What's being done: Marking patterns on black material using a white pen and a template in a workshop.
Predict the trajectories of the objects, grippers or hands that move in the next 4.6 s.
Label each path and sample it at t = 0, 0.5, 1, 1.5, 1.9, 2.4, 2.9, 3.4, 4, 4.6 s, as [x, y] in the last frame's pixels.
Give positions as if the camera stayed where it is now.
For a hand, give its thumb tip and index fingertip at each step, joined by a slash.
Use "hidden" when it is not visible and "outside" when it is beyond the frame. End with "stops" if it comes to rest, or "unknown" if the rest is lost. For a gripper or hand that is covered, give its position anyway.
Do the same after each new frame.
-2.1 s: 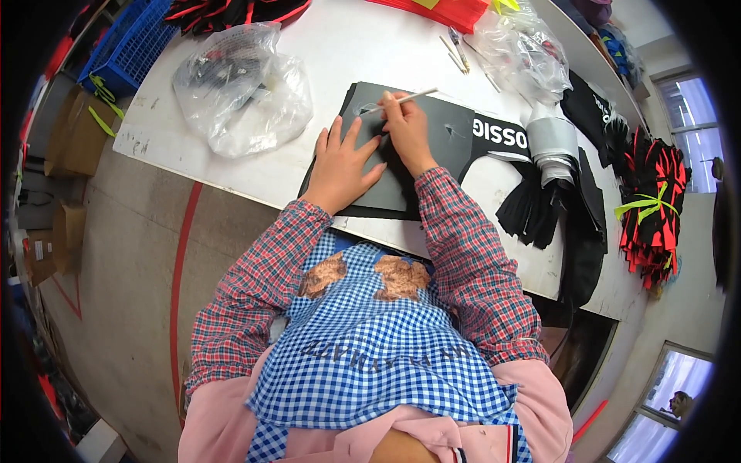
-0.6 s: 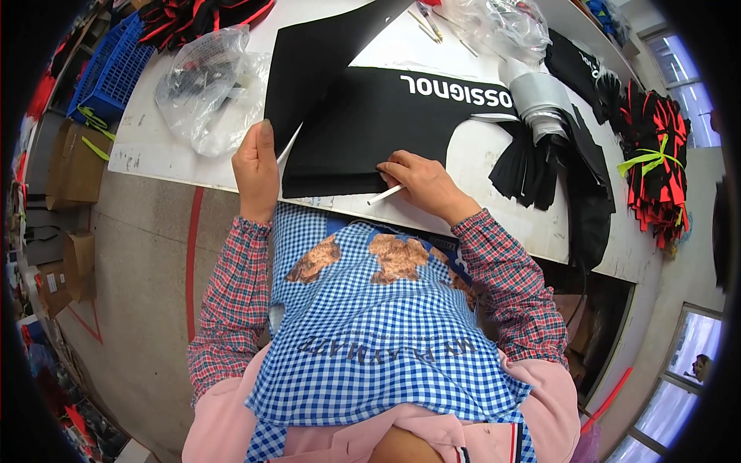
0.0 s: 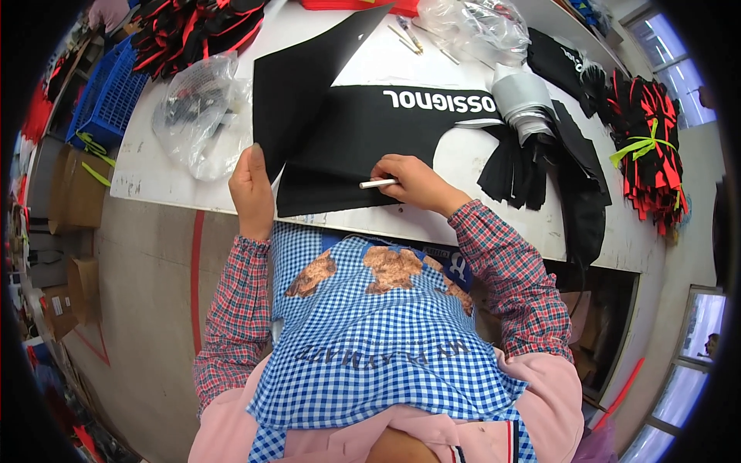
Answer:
white pen: [380, 183] [416, 156] [445, 135] [471, 118] [583, 120] [443, 145] stops
dark grey template with holes: [301, 83] [300, 84] [316, 97] [349, 100] [374, 133] [369, 138] stops
black fabric panel with logo: [365, 139] [541, 73] [581, 152] stops
translucent white paper strip: hidden [446, 135] [446, 135] [444, 114] [527, 94] stops
left hand: [259, 148]/[268, 157] [258, 149]/[267, 160] [276, 148]/[280, 152] [300, 159]/[304, 149] [339, 183]/[338, 169] [335, 197]/[321, 165] [337, 196]/[324, 162] [339, 197]/[330, 163] [302, 150]/[307, 139] [332, 161]/[334, 137]
right hand: [382, 185]/[379, 178] [593, 102]/[591, 102] [523, 145]/[527, 125] [477, 117]/[480, 110] [566, 109]/[562, 110] [429, 158]/[436, 165] stops

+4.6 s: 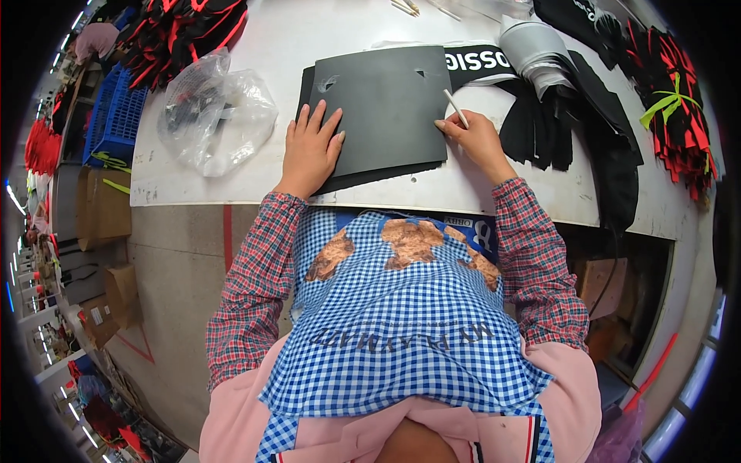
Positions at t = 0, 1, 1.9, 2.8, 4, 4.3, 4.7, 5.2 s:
white pen: [456, 109] [452, 59] [452, 56] [351, 56] [505, 109] [448, 133] [374, 186] [375, 188]
dark grey template with holes: [380, 110] hidden [381, 112] [386, 106] [382, 98] [346, 68] [315, 60] [306, 67]
black fabric panel with logo: [467, 64] [467, 64] [467, 64] [467, 64] [467, 64] [467, 64] [369, 116] [369, 114]
right hand: [439, 124]/[448, 131] [430, 57]/[432, 65] [430, 55]/[432, 62] [332, 66]/[338, 73] [489, 105]/[483, 104] [438, 134]/[437, 125] [377, 175]/[372, 161] [379, 172]/[373, 162]

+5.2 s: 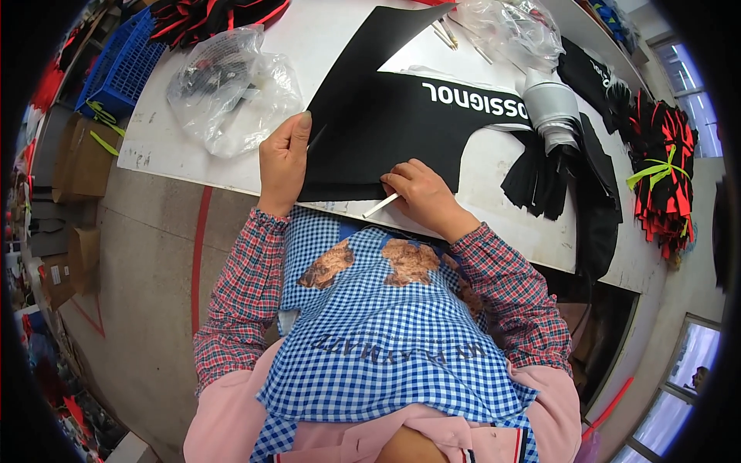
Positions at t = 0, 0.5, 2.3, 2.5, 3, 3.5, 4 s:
white pen: [382, 205] hidden [590, 121] [501, 132] [459, 139] [468, 137] [464, 135]
dark grey template with holes: [353, 72] [342, 50] [404, 126] [400, 127] stops
black fabric panel with logo: [394, 133] [490, 80] [599, 168] stops
translucent white paper strip: hidden [433, 106] [552, 100] stops
left hand: [308, 119]/[314, 119] [295, 120]/[301, 138] [353, 182]/[356, 163] [348, 187]/[347, 161] [342, 182]/[340, 152] [346, 187]/[343, 153] unknown
right hand: [389, 190]/[385, 179] [554, 100]/[555, 100] [580, 122]/[577, 127] [494, 135]/[495, 144] [449, 153]/[457, 162] stops

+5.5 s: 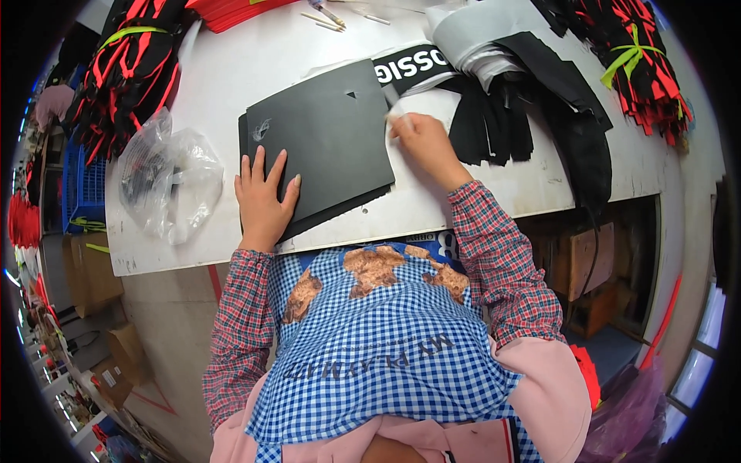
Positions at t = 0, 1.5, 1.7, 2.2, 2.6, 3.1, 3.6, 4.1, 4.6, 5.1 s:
white pen: [395, 104] [352, 78] [287, 100] [277, 98] [278, 100] [431, 81] [328, 211] [319, 227] [317, 229] [311, 221]
dark grey template with holes: [320, 139] [319, 146] [325, 138] [320, 138] [320, 138] [314, 142] [220, 115] [204, 130] [205, 131] [207, 126]
black fabric panel with logo: [399, 69] [399, 69] [399, 69] [399, 69] [399, 69] [399, 69] [311, 152] [302, 153] [296, 157] [291, 155]
left hand: [294, 181]/[283, 152] [301, 182]/[287, 153] [304, 181]/[290, 154] [305, 180]/[291, 152] [306, 181]/[289, 152] [314, 213]/[299, 182] [207, 197]/[223, 191] [197, 201]/[221, 204] [199, 202]/[222, 208] [201, 201]/[224, 202]
right hand: [387, 123]/[397, 139] [329, 83]/[330, 96] [269, 110]/[277, 119] [261, 111]/[271, 112] [259, 114]/[268, 120] [413, 90]/[402, 94] [338, 204]/[327, 193] [320, 211]/[318, 201] [320, 214]/[316, 204] [320, 205]/[315, 198]

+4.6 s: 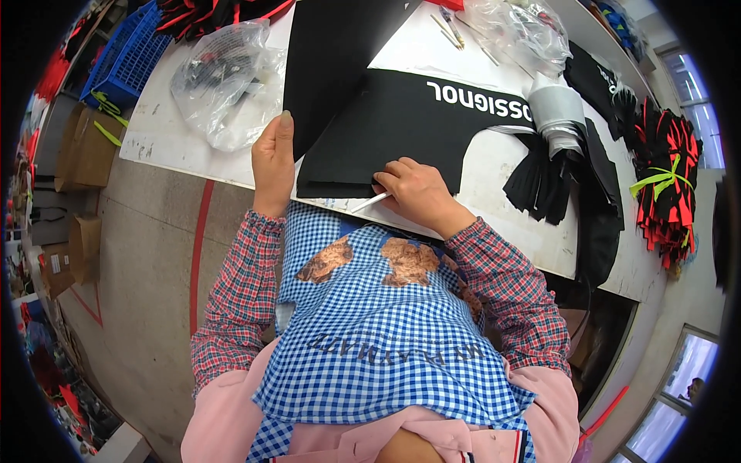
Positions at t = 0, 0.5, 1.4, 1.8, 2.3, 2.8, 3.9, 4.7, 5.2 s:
white pen: [370, 203] [370, 193] hidden hidden [607, 114] [500, 141] [481, 136] [466, 133] [467, 131]
dark grey template with holes: [330, 58] [334, 55] [339, 48] [347, 59] [411, 100] [403, 126] stops
black fabric panel with logo: [394, 130] [396, 125] [607, 173] stops
translucent white paper strip: hidden hidden [468, 99] [466, 93] [558, 104] stops
left hand: [286, 117]/[298, 137] [288, 118]/[302, 132] [292, 122]/[301, 139] [304, 125]/[312, 142] [351, 153]/[354, 135] [365, 183]/[358, 153] [362, 189]/[354, 156] [351, 187]/[345, 156] [348, 186]/[345, 156]
right hand: [380, 190]/[380, 180] [385, 183]/[384, 174] [573, 136]/[581, 127] [447, 109]/[454, 104] [588, 115]/[587, 118] [489, 144]/[492, 151] [459, 144]/[465, 151] [450, 145]/[459, 154] [449, 147]/[456, 155]

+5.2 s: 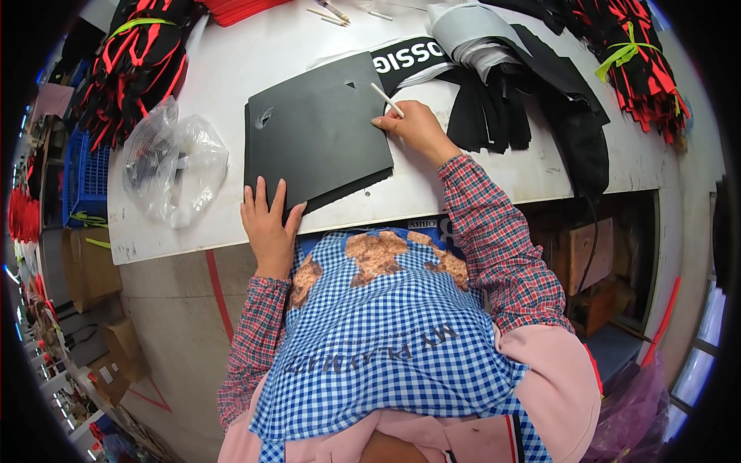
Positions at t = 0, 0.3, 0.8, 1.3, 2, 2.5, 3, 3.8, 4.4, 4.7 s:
white pen: [387, 100] [389, 100] [390, 100] [394, 99] [387, 70] [380, 63] [377, 66] [281, 91] [289, 90] [372, 53]
left hand: [298, 206]/[282, 182] [299, 202]/[281, 178] [307, 168]/[291, 145] [309, 169]/[294, 144] unknown
right hand: [375, 124]/[389, 128] [375, 123]/[392, 130] [376, 124]/[392, 129] [378, 123]/[395, 128] [373, 63]/[369, 77] [360, 67]/[363, 76] [359, 65]/[363, 74] [264, 103]/[273, 107] [273, 96]/[279, 107] [359, 71]/[352, 79]

